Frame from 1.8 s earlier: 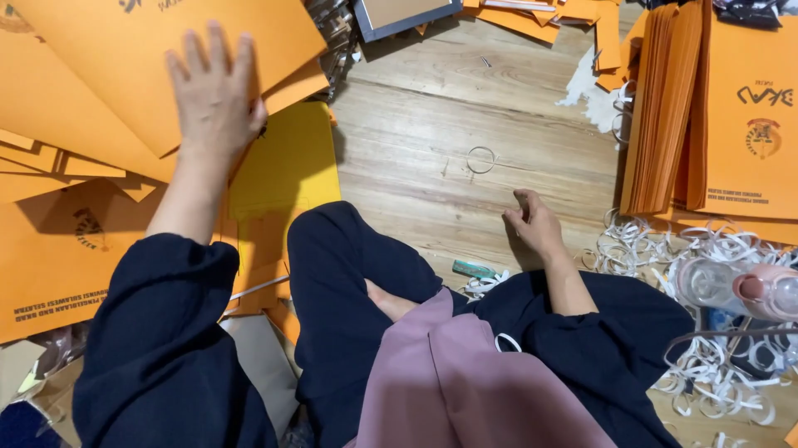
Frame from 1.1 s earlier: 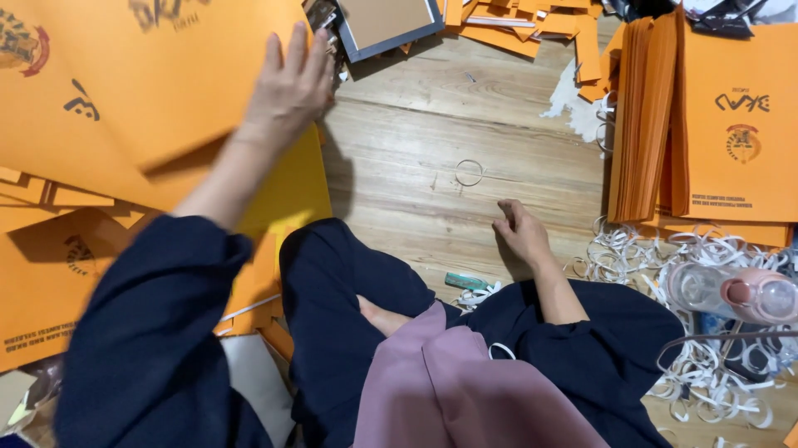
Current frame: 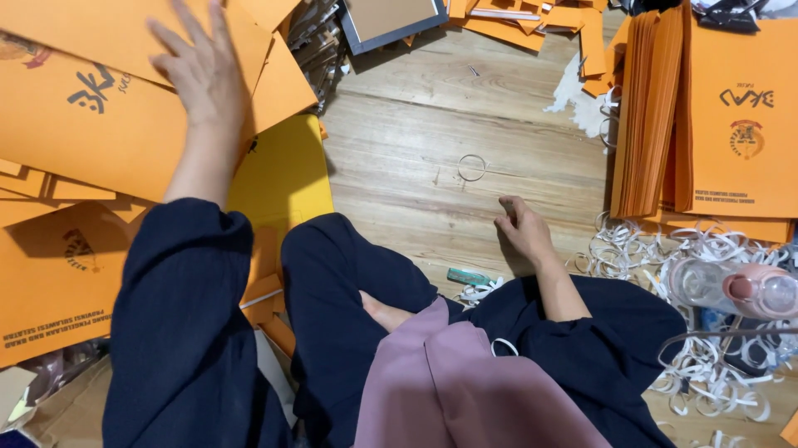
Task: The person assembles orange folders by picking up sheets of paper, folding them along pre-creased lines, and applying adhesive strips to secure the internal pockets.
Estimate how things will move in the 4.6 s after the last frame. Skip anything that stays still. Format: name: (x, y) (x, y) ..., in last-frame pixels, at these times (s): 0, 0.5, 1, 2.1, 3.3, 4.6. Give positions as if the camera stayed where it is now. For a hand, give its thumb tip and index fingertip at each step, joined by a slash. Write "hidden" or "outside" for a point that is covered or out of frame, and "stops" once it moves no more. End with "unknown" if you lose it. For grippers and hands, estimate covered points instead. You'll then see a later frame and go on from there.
orange printed folder: (156, 37) (152, 88) hidden (195, 112) stops
orange folder sheet with side flap: (746, 122) (746, 122) (746, 122) (763, 140) (742, 104) (488, 132)
left hand: (213, 64)/outside (81, 48)/(65, 29) unknown
right hand: (500, 220)/(503, 201) (502, 221)/(507, 205) (502, 220)/(506, 203) (694, 162)/(697, 167) (736, 156)/(729, 152) (629, 176)/(636, 160)

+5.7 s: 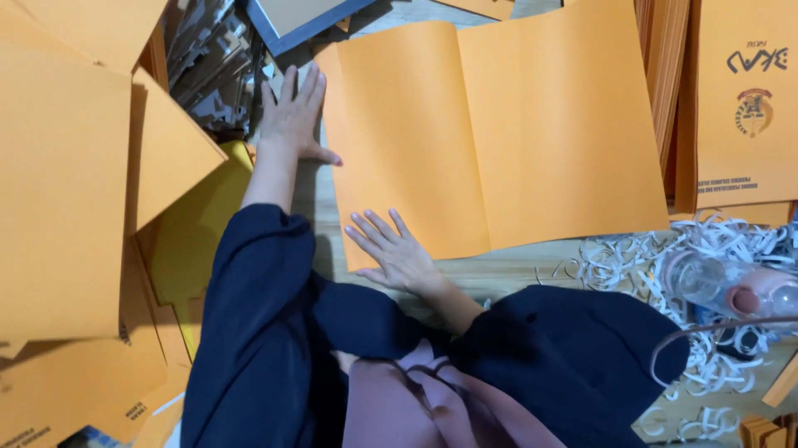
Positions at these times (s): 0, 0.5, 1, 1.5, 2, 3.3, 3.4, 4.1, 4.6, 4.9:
orange folder sheet with side flap: (476, 137) (479, 142) (469, 155) (469, 151) (493, 144) (488, 138) (489, 141) (488, 156) stops
orange paper strip: hidden hidden hidden hidden hidden hidden (226, 201) (388, 222) (143, 255) (143, 255)
orange strip with adhesive tape: (197, 410) (197, 410) (197, 410) (197, 410) (197, 410) (197, 410) (197, 410) (197, 410) (197, 410) (206, 372)
left hand: (341, 166)/(322, 73) (335, 188)/(331, 120) (346, 248)/(338, 194) (344, 251)/(338, 188) (353, 239)/(360, 171) (256, 202)/(248, 189) (247, 216)/(242, 206) (387, 254)/(373, 232) (200, 330)/(167, 314) (222, 346)/(212, 349)
right hand: (355, 273)/(348, 229) (355, 271)/(347, 226) (418, 236)/(425, 212) (618, 177)/(653, 168) (647, 171)/(697, 159) (413, 230)/(417, 187) (414, 229)/(417, 187) (388, 272)/(387, 276) (402, 293)/(395, 275) (401, 300)/(394, 289)

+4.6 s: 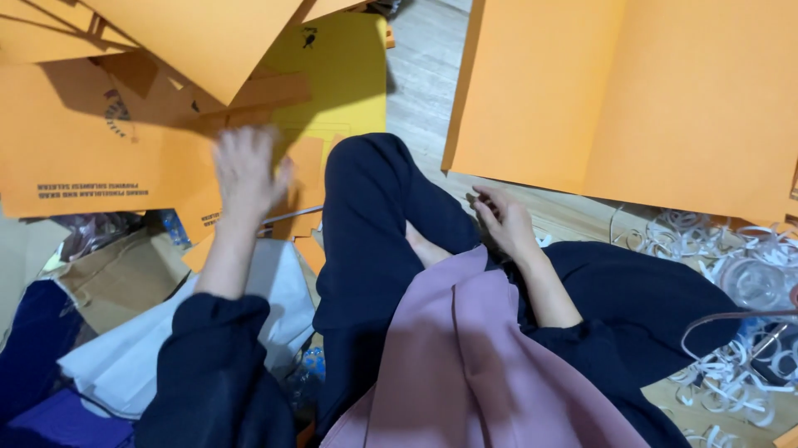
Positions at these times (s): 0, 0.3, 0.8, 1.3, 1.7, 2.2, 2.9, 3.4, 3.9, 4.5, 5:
orange strip with adhesive tape: (287, 218) (284, 205) (453, 187) (535, 142) (524, 138) (521, 139) (518, 138) (450, 83) (503, 127) (358, 61) (358, 61)
orange strip with adhesive tape: (307, 180) (307, 180) (307, 180) (307, 180) (307, 180) (307, 180) (307, 180) (307, 180) (307, 180) (307, 180) (289, 156)
left hand: (290, 169)/(275, 138) (290, 203)/(282, 201) (463, 189)/(467, 127) (473, 154)/(470, 156) (475, 152)/(471, 157) (475, 154)/(473, 158) (475, 152)/(472, 157) (410, 99)/(409, 106) (457, 135)/(456, 138) (280, 103)/(279, 101) (286, 168)/(285, 167)
right hand: (476, 203)/(475, 185) (470, 212)/(466, 202) (470, 173)/(479, 170) (555, 151)/(587, 137) (482, 158)/(483, 161) (484, 160)/(485, 162) (481, 162)/(483, 162) (588, 131)/(587, 136) (473, 142)/(471, 140) (652, 180)/(664, 182) (637, 177)/(650, 174)

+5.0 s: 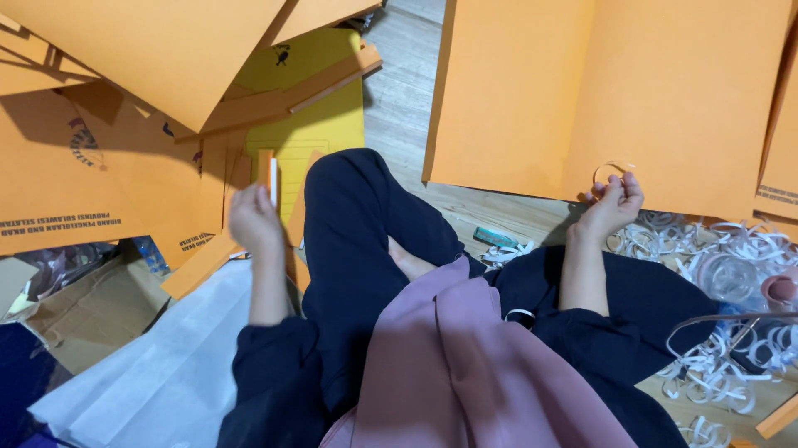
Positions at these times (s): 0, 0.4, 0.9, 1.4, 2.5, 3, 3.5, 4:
orange strip with adhesive tape: (267, 180) (420, 201) (500, 171) (496, 167) (484, 166) (484, 164) (488, 159) (495, 145)
left hand: (265, 190)/(264, 189) (428, 184)/(426, 167) (444, 172)/(442, 170) (446, 169)/(444, 172) stops
right hand: (615, 180)/(627, 176) (485, 173)/(487, 154) (537, 172)/(537, 180) (463, 188)/(461, 181) (452, 183)/(453, 187) (453, 184)/(454, 188) (454, 184)/(454, 183) (457, 176)/(456, 179)

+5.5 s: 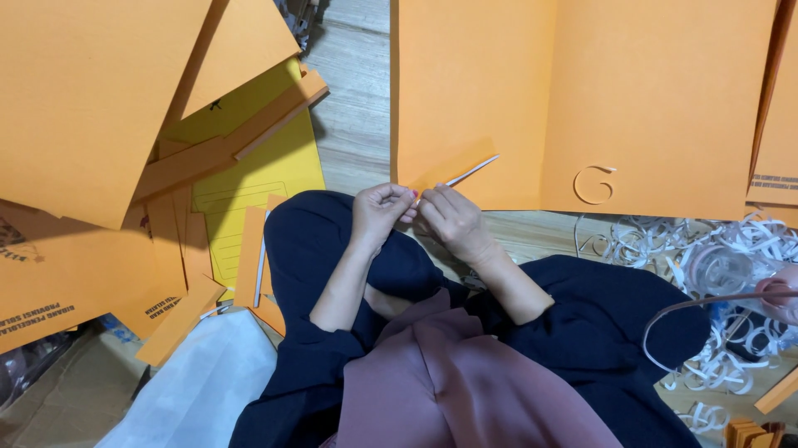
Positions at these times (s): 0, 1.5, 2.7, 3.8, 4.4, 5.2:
orange strip with adhesive tape: (455, 171) (443, 108) (471, 195) (462, 191) stops
left hand: (413, 193)/(414, 195) (432, 178)/(421, 181) (423, 205)/(414, 196) (412, 198)/(400, 194) stops
right hand: (418, 203)/(421, 203) (564, 188)/(600, 172) (510, 199)/(519, 198) (501, 197)/(512, 196) stops

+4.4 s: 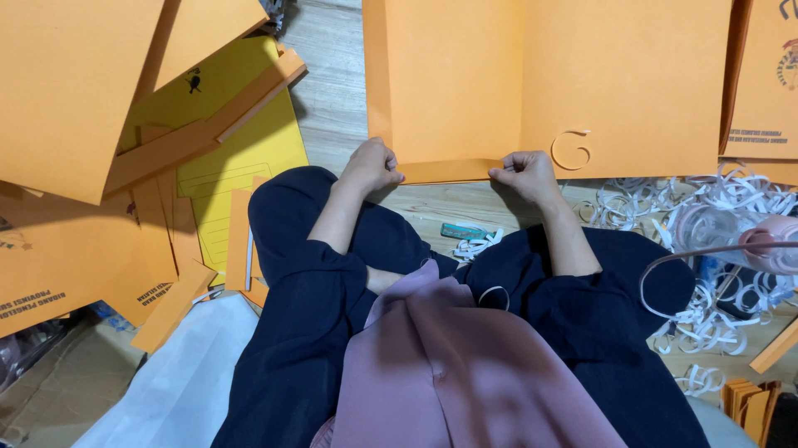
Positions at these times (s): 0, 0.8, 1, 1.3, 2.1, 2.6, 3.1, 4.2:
left hand: (400, 178)/(391, 178) (395, 177)/(391, 175) (396, 178)/(391, 174) (397, 177)/(393, 172) (397, 179)/(394, 171) (393, 177)/(393, 166) (413, 177)/(388, 155) (404, 174)/(396, 164)
right hand: (491, 175)/(499, 173) (490, 176)/(497, 176) (488, 177)/(497, 176) (487, 177)/(498, 175) (484, 177)/(495, 173) (485, 175)/(495, 172) (489, 177)/(505, 171) (460, 233)/(465, 222)

